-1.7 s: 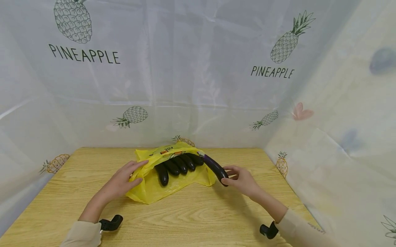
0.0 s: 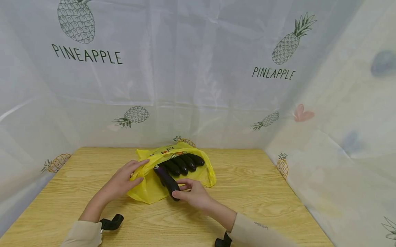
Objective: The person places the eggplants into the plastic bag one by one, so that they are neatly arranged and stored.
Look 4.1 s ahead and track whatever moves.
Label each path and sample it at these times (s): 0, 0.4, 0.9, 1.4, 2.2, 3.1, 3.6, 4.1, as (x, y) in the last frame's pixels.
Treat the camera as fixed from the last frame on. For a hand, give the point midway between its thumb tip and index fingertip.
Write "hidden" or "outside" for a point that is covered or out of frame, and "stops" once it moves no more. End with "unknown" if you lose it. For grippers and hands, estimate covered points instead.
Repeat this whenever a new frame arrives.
dark purple eggplant: (168, 181) (162, 181) (157, 181) (154, 184) (153, 180) stops
right hand: (174, 191) (165, 188) (160, 188) (157, 192) (155, 188) stops

